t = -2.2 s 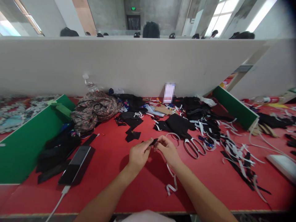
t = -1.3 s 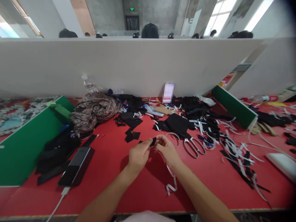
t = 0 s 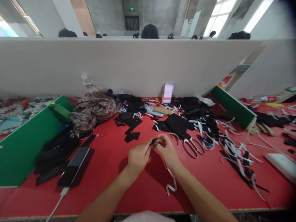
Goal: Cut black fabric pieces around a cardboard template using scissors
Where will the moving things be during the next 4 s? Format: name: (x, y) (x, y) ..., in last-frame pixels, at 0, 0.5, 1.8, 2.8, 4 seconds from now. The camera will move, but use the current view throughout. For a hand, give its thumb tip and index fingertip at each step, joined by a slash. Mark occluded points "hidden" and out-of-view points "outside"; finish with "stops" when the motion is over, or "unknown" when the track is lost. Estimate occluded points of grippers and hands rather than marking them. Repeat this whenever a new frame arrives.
black fabric piece with cardboard template: (152, 143) (147, 143) (154, 144) (153, 144) (148, 152)
right hand: (155, 145)/(158, 138) (158, 147)/(159, 138) (156, 146)/(156, 146) (157, 146)/(158, 148) (155, 143)/(155, 141)

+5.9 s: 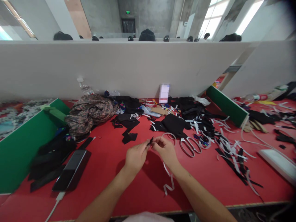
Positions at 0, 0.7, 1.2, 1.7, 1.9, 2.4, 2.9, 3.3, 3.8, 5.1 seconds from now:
black fabric piece with cardboard template: (149, 143) (150, 143) (147, 145) (146, 144) (147, 144) (148, 144) (149, 143) (149, 143) (150, 142) (146, 152)

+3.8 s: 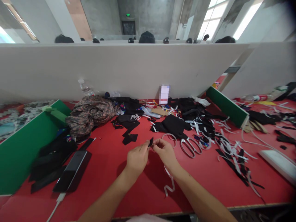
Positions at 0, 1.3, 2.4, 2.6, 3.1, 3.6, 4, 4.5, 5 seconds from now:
black fabric piece with cardboard template: (150, 143) (146, 152) (142, 151) (145, 160) (143, 157) (145, 156) (146, 155) (150, 150) (151, 152)
white tape backing strip: hidden (151, 154) (191, 144) hidden hidden hidden hidden hidden hidden
left hand: (148, 147)/(148, 141) (149, 145)/(151, 144) (146, 144)/(147, 136) (152, 154)/(150, 135) (149, 156)/(151, 138) (144, 155)/(146, 145) (142, 152)/(144, 143) (140, 144)/(144, 142) (141, 152)/(151, 150)
right hand: (152, 145)/(153, 145) (153, 146)/(154, 146) (184, 143)/(181, 135) (156, 153)/(152, 135) (154, 152)/(149, 139) (156, 152)/(152, 143) (157, 152)/(154, 145) (159, 149)/(157, 142) (159, 149)/(157, 143)

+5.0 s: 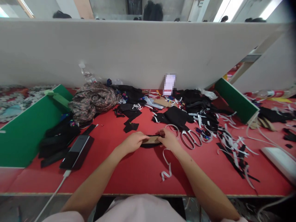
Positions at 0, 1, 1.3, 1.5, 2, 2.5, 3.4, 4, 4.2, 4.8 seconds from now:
black fabric piece with cardboard template: (151, 141) (147, 141) (147, 141) (148, 140) (149, 140) (149, 140) (148, 139) (145, 138) (145, 139) (150, 138)
left hand: (141, 140)/(151, 139) (141, 142)/(150, 139) (147, 150)/(148, 144) (148, 150)/(148, 145) (148, 144)/(148, 145) (148, 143)/(148, 144) (145, 139)/(146, 139) (145, 141)/(142, 136) (142, 139)/(142, 137) (150, 142)/(151, 141)
right hand: (159, 139)/(158, 133) (154, 145)/(152, 144) (153, 144)/(152, 142) (153, 143)/(152, 141) (151, 144)/(152, 141) (152, 141)/(153, 141) stops

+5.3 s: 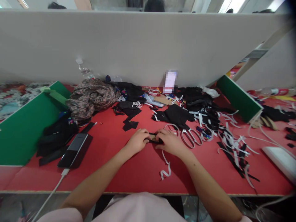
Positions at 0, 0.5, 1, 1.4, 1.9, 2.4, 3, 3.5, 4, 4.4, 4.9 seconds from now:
thin white tape roll: (171, 131) (171, 131) (171, 131) (171, 131) (171, 131) (171, 131) (171, 131) (171, 131) (172, 123) (171, 124) (160, 131)
left hand: (149, 140)/(151, 140) (151, 140)/(151, 140) (150, 138)/(151, 139) (151, 139)/(150, 139) (153, 140)/(151, 139) (153, 140)/(151, 137) (151, 140)/(157, 140) (152, 137)/(155, 140) (142, 131)/(147, 132) (139, 133)/(139, 134) (143, 134)/(146, 132)
right hand: (157, 146)/(158, 141) (156, 141)/(157, 141) (157, 140)/(157, 141) (157, 139)/(157, 141) (161, 138)/(160, 140) (161, 141)/(160, 133) (172, 129)/(169, 128) (185, 126)/(182, 126) (175, 127)/(174, 126) (167, 128)/(166, 126) (150, 138)/(151, 135)

